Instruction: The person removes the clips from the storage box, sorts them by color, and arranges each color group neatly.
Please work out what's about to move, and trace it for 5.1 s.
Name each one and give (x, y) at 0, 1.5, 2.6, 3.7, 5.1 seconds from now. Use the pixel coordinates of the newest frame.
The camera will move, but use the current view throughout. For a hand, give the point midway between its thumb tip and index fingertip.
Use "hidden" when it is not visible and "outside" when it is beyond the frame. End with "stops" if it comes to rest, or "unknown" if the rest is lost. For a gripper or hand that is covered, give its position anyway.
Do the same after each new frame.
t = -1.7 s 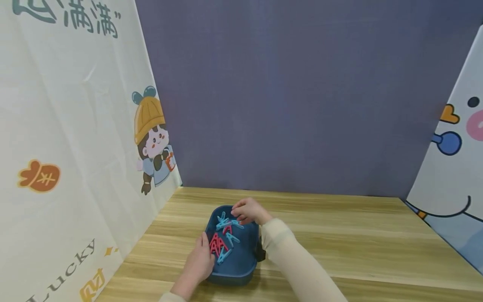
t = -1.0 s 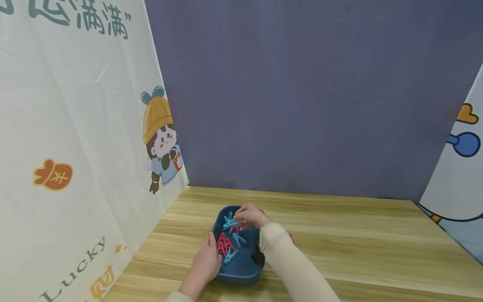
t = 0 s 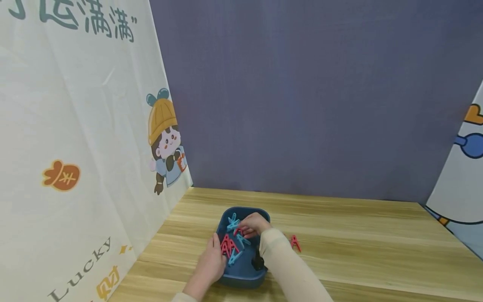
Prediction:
red clothespin: (239, 231) (236, 230) (238, 216) (255, 209) (284, 215)
right hand: (241, 228) (239, 232) (243, 219) (261, 214) (289, 221)

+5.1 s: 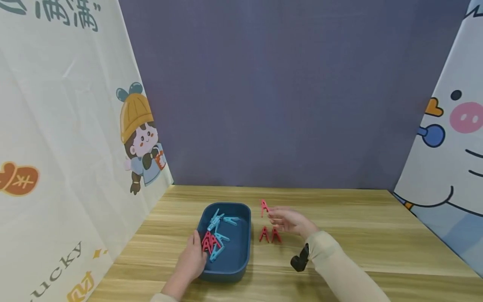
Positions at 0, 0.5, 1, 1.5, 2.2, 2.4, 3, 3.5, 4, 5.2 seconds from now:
red clothespin: (265, 208) (271, 211) (279, 214) (285, 218) (286, 230) (287, 232) stops
right hand: (270, 214) (278, 218) (286, 223) (291, 227) (292, 234) (293, 236) (293, 239) (293, 238) (287, 228) (265, 220)

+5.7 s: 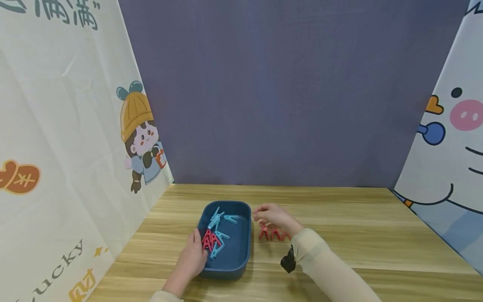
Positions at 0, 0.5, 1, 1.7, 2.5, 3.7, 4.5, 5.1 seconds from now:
right hand: (255, 217) (244, 216) (235, 217) (219, 217) (212, 227) (211, 237) (207, 247) (204, 245)

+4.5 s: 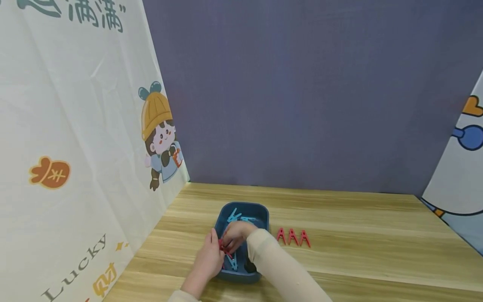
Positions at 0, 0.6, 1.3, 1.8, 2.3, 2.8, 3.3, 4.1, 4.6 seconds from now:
red clothespin: (223, 244) (224, 245) (226, 232) (238, 222) (249, 217) (256, 216) (266, 217) (284, 214) (291, 213)
right hand: (222, 247) (219, 246) (229, 227) (238, 217) (249, 212) (257, 211) (266, 212) (284, 208) (292, 208)

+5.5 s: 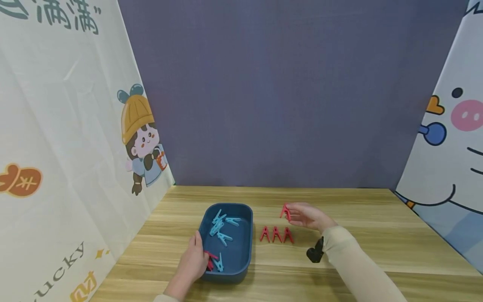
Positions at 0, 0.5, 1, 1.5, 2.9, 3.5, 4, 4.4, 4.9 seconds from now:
red clothespin: (285, 211) (291, 216) (296, 217) (298, 220) (300, 233) stops
right hand: (288, 209) (295, 212) (299, 214) (301, 218) (301, 231) (303, 234) (305, 228) (294, 218) (279, 215)

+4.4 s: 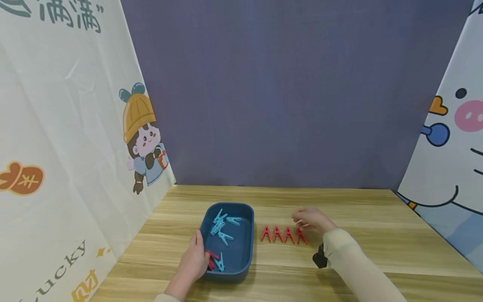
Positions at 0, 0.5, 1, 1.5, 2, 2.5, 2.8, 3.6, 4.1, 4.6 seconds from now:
right hand: (295, 218) (280, 215) (252, 215) (228, 222) (216, 231) (209, 238) (208, 243) (211, 257) (212, 257) (212, 251)

